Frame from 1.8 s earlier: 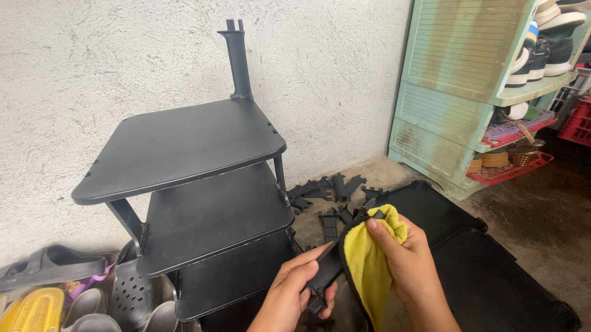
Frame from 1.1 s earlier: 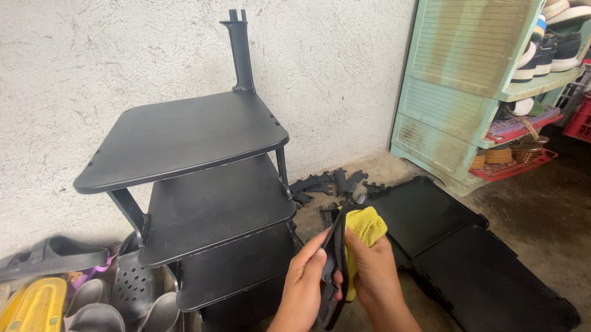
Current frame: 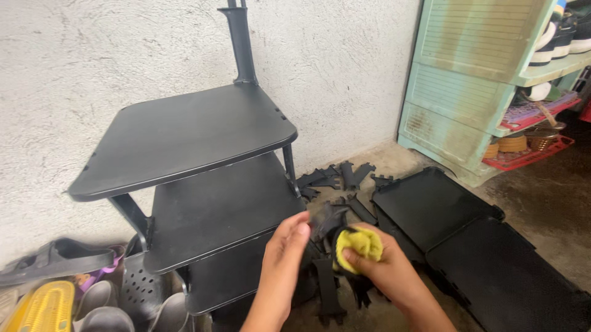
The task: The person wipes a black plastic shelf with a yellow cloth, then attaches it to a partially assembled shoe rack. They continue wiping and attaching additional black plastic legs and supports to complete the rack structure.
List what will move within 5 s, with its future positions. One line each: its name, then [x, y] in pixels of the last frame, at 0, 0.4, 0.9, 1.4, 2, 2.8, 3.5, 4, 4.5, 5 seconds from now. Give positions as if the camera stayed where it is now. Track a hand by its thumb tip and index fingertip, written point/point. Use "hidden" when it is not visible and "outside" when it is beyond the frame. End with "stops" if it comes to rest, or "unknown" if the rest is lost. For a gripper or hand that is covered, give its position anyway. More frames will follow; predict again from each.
black plastic rack leg: [325, 225] [319, 247] [328, 267] [302, 259] [315, 271] [341, 237] [334, 236] [338, 234] [330, 246] [317, 227]
yellow and gray cloth: [356, 247] [337, 260] [346, 271] [335, 281] [337, 264] [383, 252] [395, 250] [394, 245] [385, 251] [408, 236]
left hand: [301, 230]/[310, 223] [302, 232]/[339, 237] [311, 240]/[351, 237] [275, 219]/[306, 226] [301, 231]/[334, 240] [298, 227]/[323, 236] [299, 227]/[303, 239] [306, 227]/[311, 244] [304, 232]/[305, 252] [276, 218]/[282, 237]
right hand: [345, 252]/[344, 239] [325, 260]/[321, 253] [329, 268]/[325, 259] [329, 283]/[325, 261] [324, 262]/[332, 267] [373, 234]/[372, 229] [388, 228]/[380, 216] [391, 216]/[396, 208] [371, 232]/[381, 228] [434, 200]/[417, 191]

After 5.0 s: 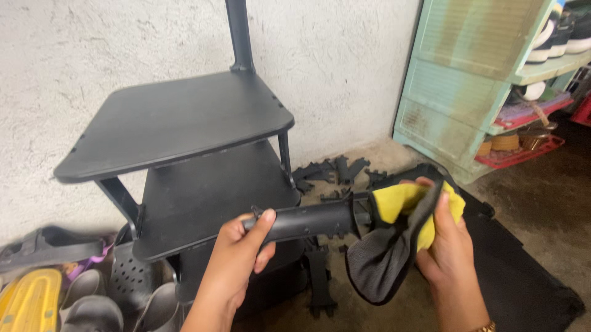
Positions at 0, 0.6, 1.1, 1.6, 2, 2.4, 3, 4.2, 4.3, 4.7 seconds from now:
black plastic rack leg: [312, 220] [320, 228] [328, 230] [329, 226] [327, 234] [343, 229] [328, 222] [317, 222] [315, 221] [312, 221]
yellow and gray cloth: [402, 231] [372, 254] [372, 244] [424, 249] [371, 255] [374, 230] [358, 267] [329, 273] [335, 269] [325, 258]
left hand: [271, 211]/[277, 230] [289, 219]/[291, 237] [303, 225]/[307, 240] [296, 220]/[297, 240] [295, 225]/[300, 241] [318, 233]/[319, 251] [302, 226]/[309, 244] [295, 224]/[302, 241] [294, 223]/[300, 242] [289, 223]/[295, 245]
right hand: [429, 195]/[412, 186] [367, 227]/[367, 226] [364, 222]/[368, 229] [418, 209]/[420, 210] [361, 227]/[356, 226] [371, 213]/[377, 210] [366, 217]/[358, 227] [339, 244]/[325, 223] [348, 237]/[340, 214] [331, 253]/[317, 226]

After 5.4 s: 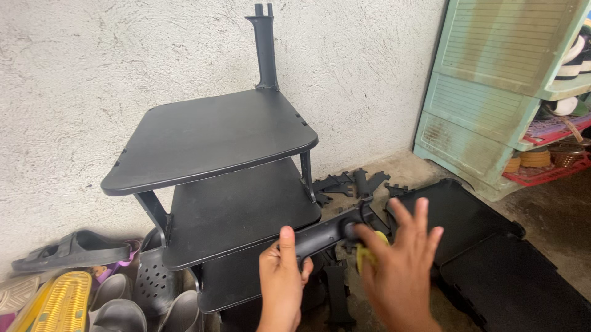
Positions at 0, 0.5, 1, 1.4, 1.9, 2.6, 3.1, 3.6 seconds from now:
black plastic rack leg: [328, 231] [334, 236] [334, 230] [362, 268] [315, 265] [303, 221] [339, 214] [352, 240]
yellow and gray cloth: [365, 249] [332, 265] [343, 265] [379, 274] [363, 260] [431, 272] [346, 234] [353, 249]
left hand: [289, 229]/[313, 252] [296, 227]/[316, 256] [304, 231]/[316, 236] [309, 271]/[334, 242] [271, 235]/[282, 228] [253, 214]/[258, 189] [307, 240]/[320, 220] [293, 244]/[324, 231]
right hand: [366, 255]/[356, 229] [328, 273]/[313, 256] [360, 254]/[353, 244] [403, 270]/[388, 225] [354, 295]/[338, 274] [453, 235]/[462, 232] [323, 277]/[317, 242] [337, 271]/[335, 228]

